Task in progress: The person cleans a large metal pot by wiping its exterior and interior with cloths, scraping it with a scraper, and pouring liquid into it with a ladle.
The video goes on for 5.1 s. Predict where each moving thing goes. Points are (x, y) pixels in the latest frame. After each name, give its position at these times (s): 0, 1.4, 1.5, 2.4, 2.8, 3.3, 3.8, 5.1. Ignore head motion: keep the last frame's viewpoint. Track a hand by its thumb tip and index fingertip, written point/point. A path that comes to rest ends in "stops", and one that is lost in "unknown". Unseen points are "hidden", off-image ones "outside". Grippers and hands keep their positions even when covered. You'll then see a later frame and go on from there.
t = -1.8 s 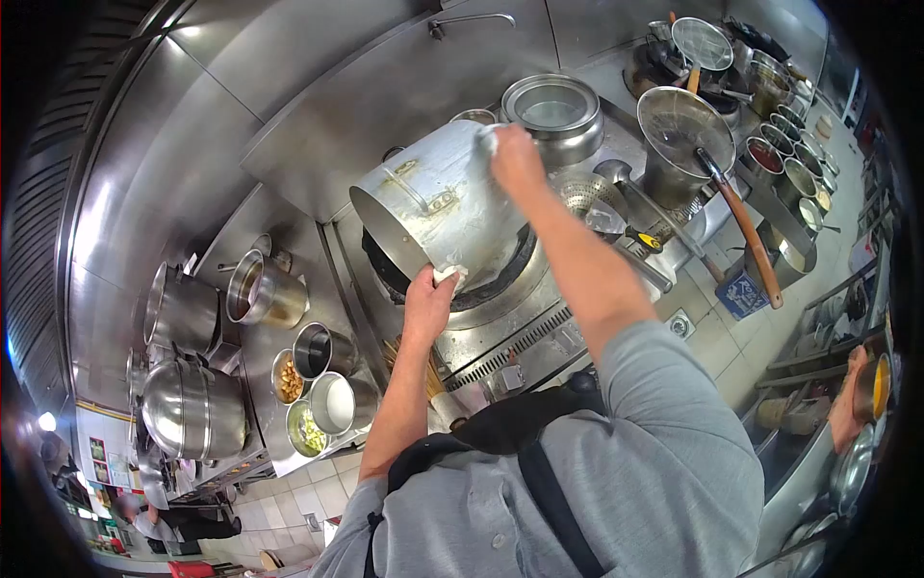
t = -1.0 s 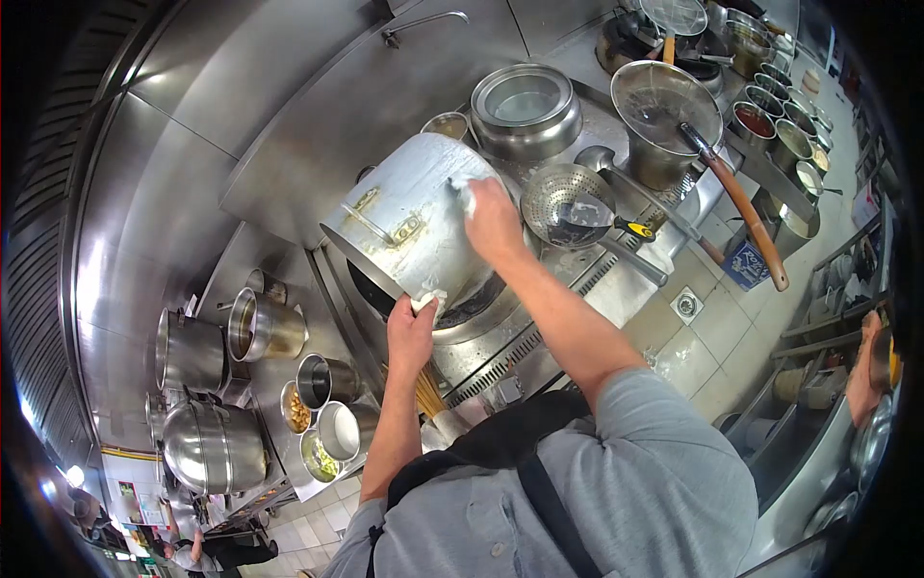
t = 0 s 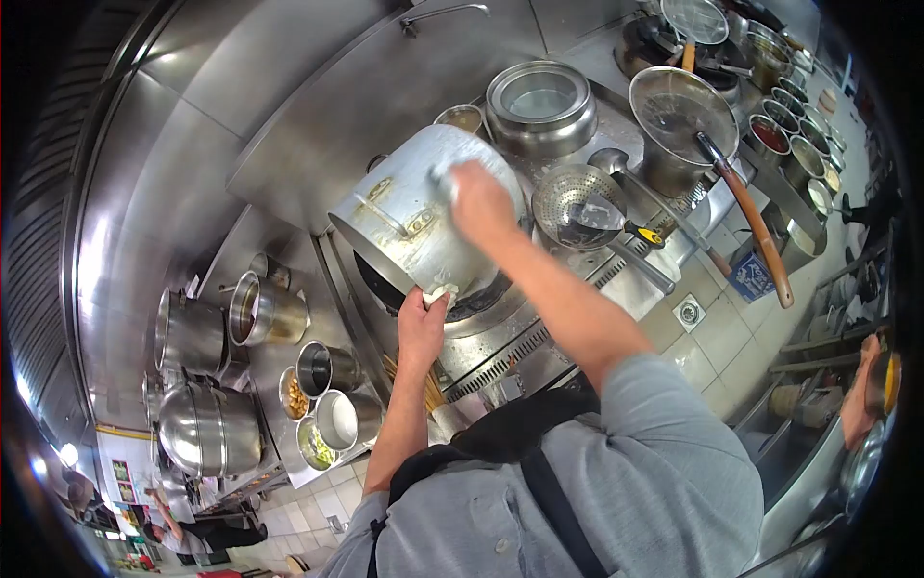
large aluminum stockpot: (424, 211) (406, 207) (409, 205) (406, 211) (400, 212) (403, 224) (403, 228) (393, 250)
white cloth: (440, 293) (400, 261) (398, 262) (396, 262) (396, 259) (409, 267) (407, 268) (446, 291)
pale blue sponge: (443, 184) (406, 190) (392, 204) (388, 171) (397, 204) (399, 213) (403, 262) (380, 239)
left hand: (447, 293)/(440, 296) (406, 254)/(407, 247) (403, 254)/(405, 248) (401, 254)/(403, 250) (397, 253)/(397, 253) (412, 269)/(410, 267) (436, 281)/(432, 275) (448, 292)/(448, 281)
right hand: (462, 188)/(452, 175) (415, 185)/(418, 174) (404, 206)/(403, 194) (401, 169)/(401, 166) (410, 206)/(402, 191) (419, 211)/(400, 202) (413, 265)/(405, 245) (388, 253)/(390, 248)

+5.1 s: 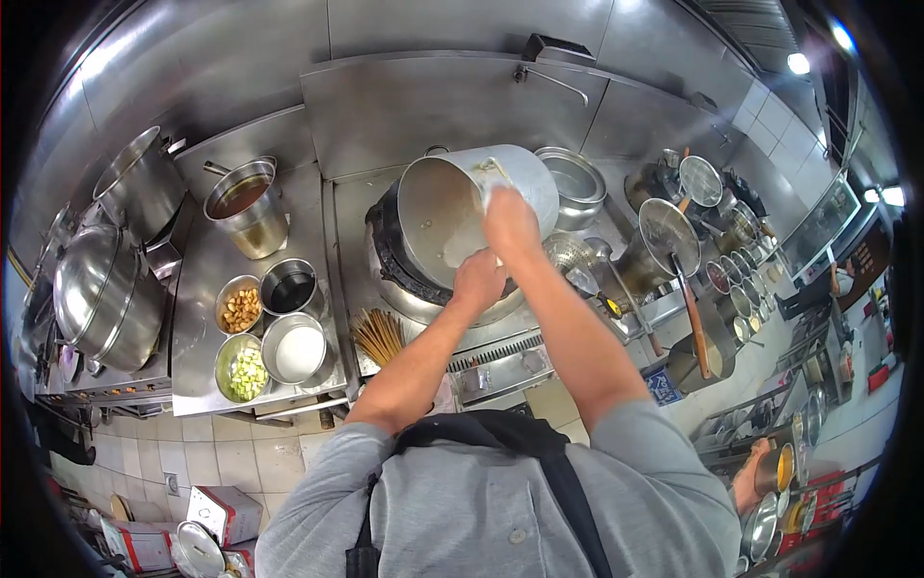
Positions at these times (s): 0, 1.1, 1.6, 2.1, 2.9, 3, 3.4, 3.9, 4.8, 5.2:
large aluminum stockpot: (475, 211) (475, 211) (477, 208) (476, 208) (477, 206) (478, 207) (480, 200) (461, 195) (448, 189) (450, 190)
white cloth: (498, 263) (486, 260) hidden hidden (485, 243) (491, 235) (495, 230) (469, 200) stops
pale blue sponge: (494, 194) (485, 193) (472, 189) (490, 209) (536, 212) (512, 202) (512, 185) (470, 197) (505, 169) (483, 178)
left hand: (505, 263)/(501, 257) (492, 259)/(485, 258) (490, 258)/(487, 251) (489, 258)/(486, 254) (486, 248)/(481, 248) (494, 236)/(488, 236) (500, 228)/(491, 230) (478, 194)/(474, 195) (480, 189)/(472, 190) (484, 189)/(473, 190)
right hand: (494, 207)/(494, 205) (486, 206)/(487, 198) (479, 200)/(478, 197) (486, 218)/(488, 211) (545, 222)/(546, 206) (527, 213)/(529, 195) (534, 189)/(539, 182) (511, 188)/(510, 186) (535, 170)/(534, 167) (523, 177)/(521, 171)

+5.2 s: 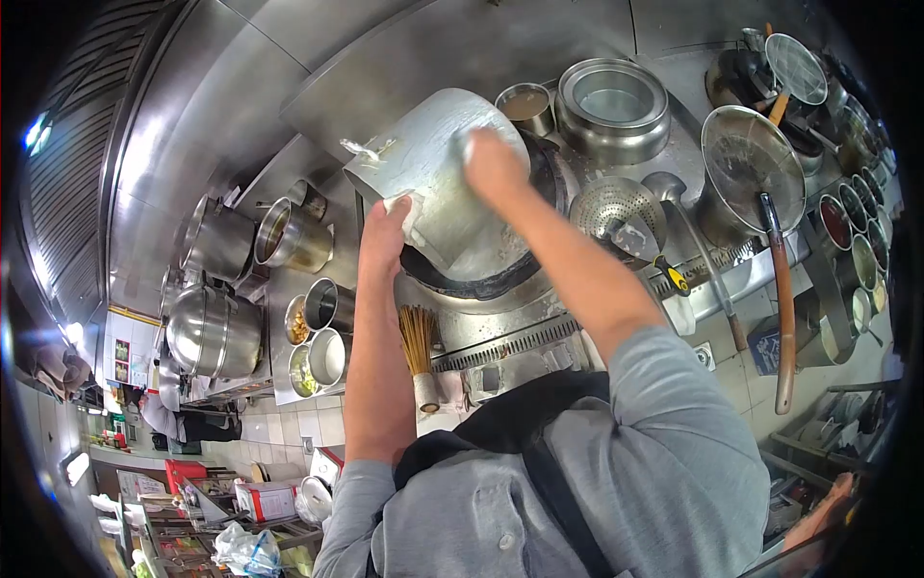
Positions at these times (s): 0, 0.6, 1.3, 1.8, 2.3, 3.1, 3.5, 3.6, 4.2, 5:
large aluminum stockpot: (435, 173) (430, 173) (442, 175) (453, 177) (463, 182) stops
white cloth: (407, 210) (407, 207) (419, 214) (438, 229) (468, 257) (444, 372) (441, 381) (441, 376) (457, 366) (455, 272)
pale blue sponge: (465, 147) (495, 118) (595, 218) stops
scraper with yellow and black handle: (654, 257) (654, 257) (654, 257) (652, 259) (651, 262) (650, 267) (650, 267) (650, 267) (650, 267) (623, 263)
left hand: (407, 196)/(410, 193) (404, 195)/(409, 193) (415, 199)/(420, 195) (442, 217)/(444, 218) (471, 253)/(466, 253) (448, 373)/(449, 374) (438, 376)/(440, 379) (442, 370)/(442, 375) (451, 366)/(456, 361) (447, 272)/(452, 258)
right hand: (474, 149)/(475, 139) (497, 123)/(498, 119) (624, 215)/(634, 214) (666, 283)/(675, 264) (645, 235)/(631, 234) (610, 117)/(607, 113) (613, 114)/(616, 115) (613, 114)/(617, 116) (642, 223)/(650, 215) (640, 291)/(635, 267)

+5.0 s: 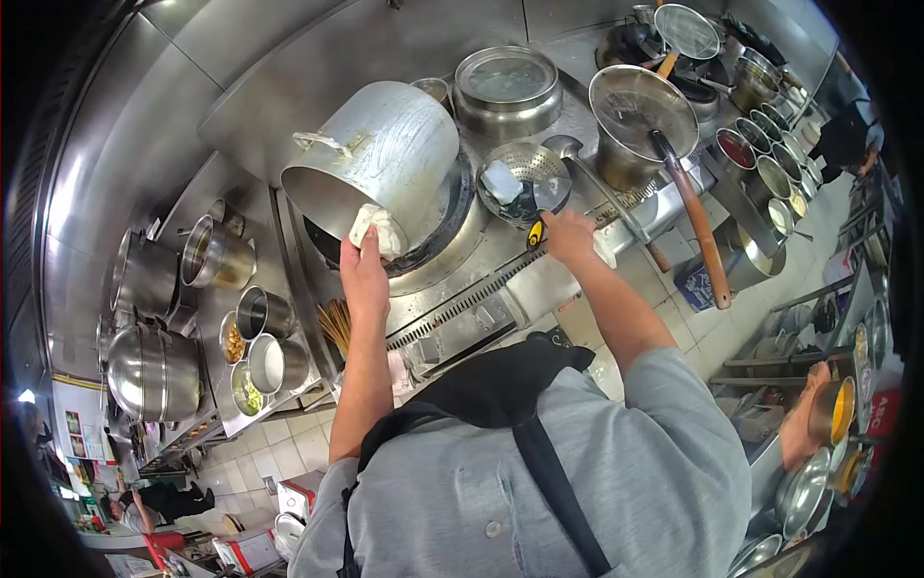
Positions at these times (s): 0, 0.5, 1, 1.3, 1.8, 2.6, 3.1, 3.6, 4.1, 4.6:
large aluminum stockpot: (372, 163) (372, 163) (371, 165) (372, 164) (358, 158) (354, 156) (354, 157) (364, 153) stops
white cloth: (377, 228) (359, 253) (360, 191) (369, 188) (339, 179) (340, 173) (346, 173) (350, 181) (365, 183) (366, 182)
scraper with yellow and black handle: (534, 220) (516, 238) (529, 176) (451, 155) (391, 138) (406, 122) (408, 120) (381, 160) (385, 114) (380, 105)
left hand: (370, 227)/(373, 218) (350, 249)/(357, 243) (357, 184)/(363, 185) (366, 174)/(369, 171) (337, 164)/(341, 163) (339, 156)/(341, 154) (349, 162)/(352, 159) (369, 166)/(367, 165) stops
right hand: (554, 234)/(545, 215) (524, 242)/(511, 232) (513, 179)/(518, 168) (427, 146)/(440, 137) (376, 138)/(389, 136) (386, 121)/(398, 123) (389, 122)/(399, 124) (382, 165)/(388, 161) (371, 126)/(377, 121) (365, 117)/(373, 113)

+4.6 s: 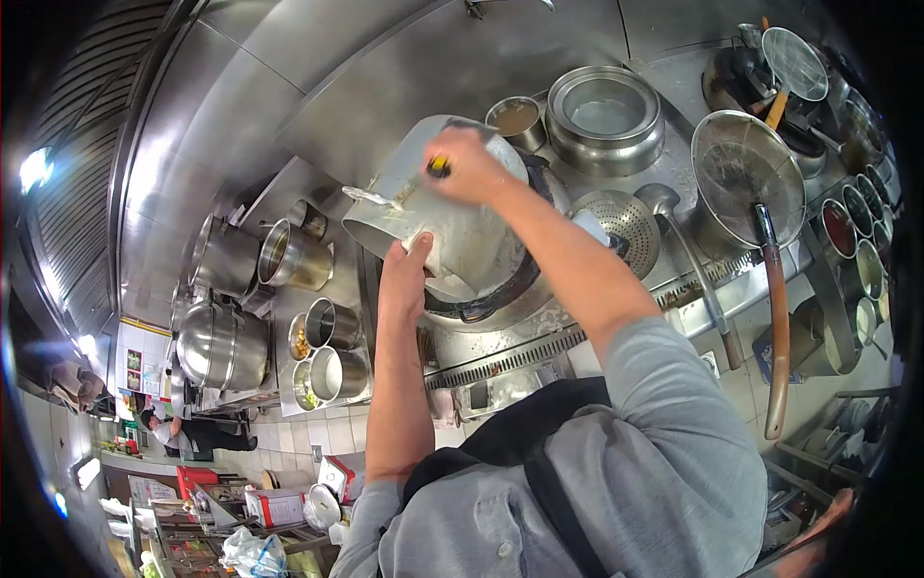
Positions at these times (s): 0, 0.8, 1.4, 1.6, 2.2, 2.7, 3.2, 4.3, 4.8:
large aluminum stockpot: (436, 198) (444, 192) (446, 193) (444, 197) (414, 194) (397, 215) (405, 196) (417, 190) (417, 189)
white cloth: (424, 246) (421, 243) (418, 240) (417, 238) (375, 220) (378, 204) (381, 222) stops
scraper with yellow and black handle: (449, 149) (486, 212) (483, 223) (496, 187) (441, 211) (392, 269) (420, 219) (422, 261) (444, 227)
left hand: (426, 234)/(428, 229) (421, 233)/(424, 224) (416, 228)/(418, 220) (414, 222)/(419, 212) (369, 204)/(378, 198) (380, 202)/(389, 211) (374, 203)/(388, 201) (378, 204)/(384, 200) (374, 199)/(384, 195)
right hand: (424, 176)/(432, 172) (453, 236)/(465, 238) (451, 233)/(465, 237) (462, 197)/(475, 200) (410, 241)/(422, 245) (390, 280)/(400, 283) (402, 239)/(411, 244) (397, 297)/(415, 297) (415, 251)/(429, 255)

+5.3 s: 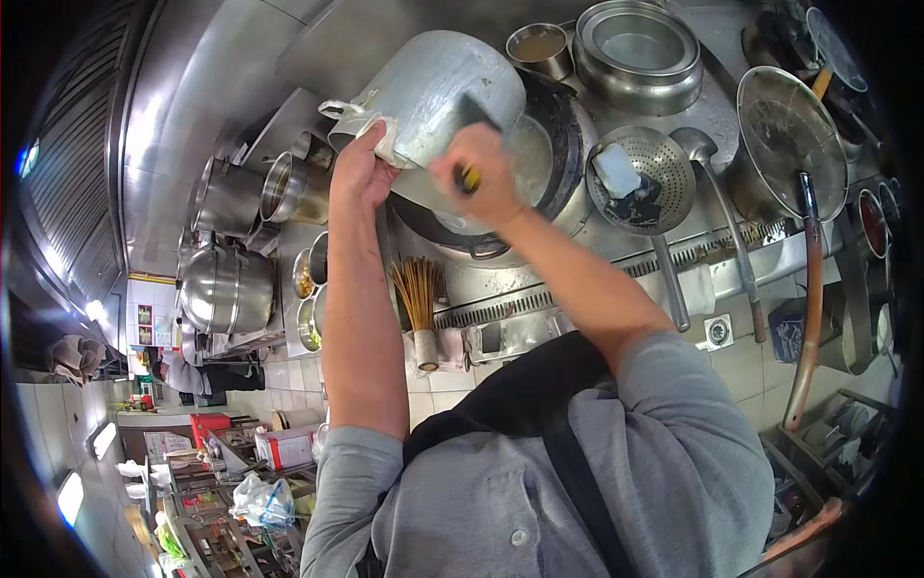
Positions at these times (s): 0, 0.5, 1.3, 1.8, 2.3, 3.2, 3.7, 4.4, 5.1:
large aluminum stockpot: (429, 107) (429, 112) (436, 115) (441, 118) (453, 120) (455, 123) stops
white cloth: (385, 139) (385, 139) (402, 139) (411, 142) (446, 153) (461, 181) (473, 302) (457, 319) (508, 273)
scraper with yellow and black handle: (471, 140) (448, 123) (618, 86) (684, 206) (683, 221) stops
dark scouring pad: (635, 201) (635, 201) (635, 201) (635, 201) (635, 201) (635, 201) (635, 201) (630, 226) (595, 207)
left hand: (379, 122)/(391, 118) (382, 120)/(396, 117) (394, 121)/(404, 123) (410, 125)/(419, 128) (448, 139)/(453, 149) (464, 171)/(463, 177) (470, 294)/(475, 295) (452, 313)/(458, 313) (504, 266)/(507, 264)
right hand: (435, 165)/(456, 171) (417, 157)/(427, 156) (602, 74)/(613, 74) (715, 211)/(722, 202) (654, 208)/(656, 211) (661, 184)/(656, 180) (641, 187)/(639, 185) (632, 227)/(642, 207) (613, 190)/(607, 188)

